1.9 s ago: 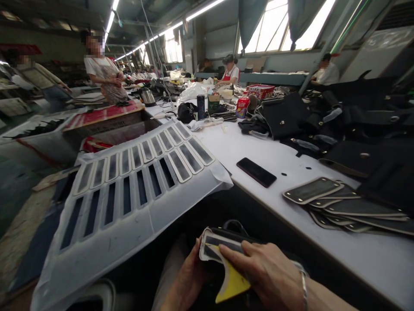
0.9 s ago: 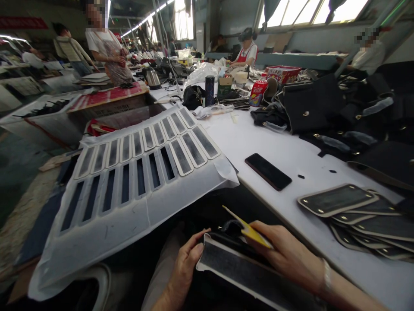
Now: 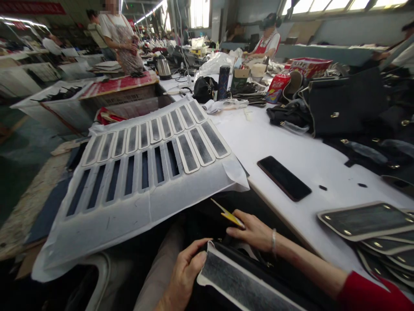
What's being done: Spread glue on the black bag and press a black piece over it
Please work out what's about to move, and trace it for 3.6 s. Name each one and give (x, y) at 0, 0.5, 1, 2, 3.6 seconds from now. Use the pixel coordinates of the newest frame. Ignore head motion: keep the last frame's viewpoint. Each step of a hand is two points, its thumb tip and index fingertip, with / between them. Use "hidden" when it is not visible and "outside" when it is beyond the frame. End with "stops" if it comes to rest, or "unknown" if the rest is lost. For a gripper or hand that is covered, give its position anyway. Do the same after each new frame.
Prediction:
yellow plastic scraper: (232, 218) (221, 231) (211, 230) (212, 234) (227, 266)
black bag with handle: (252, 281) (246, 279) (242, 273) (244, 277) hidden
left hand: (205, 250)/(213, 241) (206, 249)/(215, 247) (199, 246)/(196, 232) (205, 248)/(203, 234) unknown
right hand: (227, 231)/(234, 230) (205, 216)/(224, 220) (188, 230)/(205, 218) (190, 232)/(208, 226) (208, 236)/(227, 250)

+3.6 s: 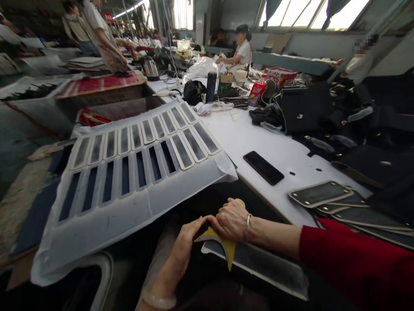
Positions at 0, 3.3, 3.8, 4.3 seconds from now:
yellow plastic scraper: (224, 237) (243, 242) (256, 238) (282, 282)
right hand: (207, 216)/(223, 226) (209, 249)/(187, 270) (210, 249)/(193, 274) (224, 262)/(203, 279)

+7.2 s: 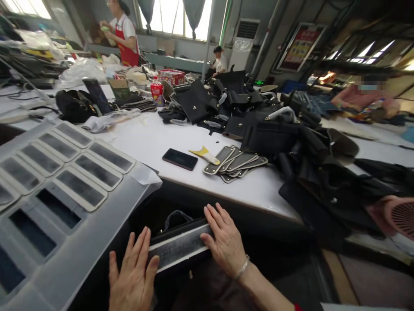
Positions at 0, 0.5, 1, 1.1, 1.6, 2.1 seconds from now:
black bag with handle: (184, 246) (184, 247) (184, 247) (183, 249) (183, 227) (183, 227)
black panel with metal studs: (220, 161) (221, 159) (220, 138) (218, 138) (192, 247) (186, 256)
right hand: (200, 237)/(204, 211) (207, 173)/(207, 172) (220, 120)/(218, 120) (224, 118)/(221, 118) (238, 222)/(234, 221) (222, 227)/(222, 232)

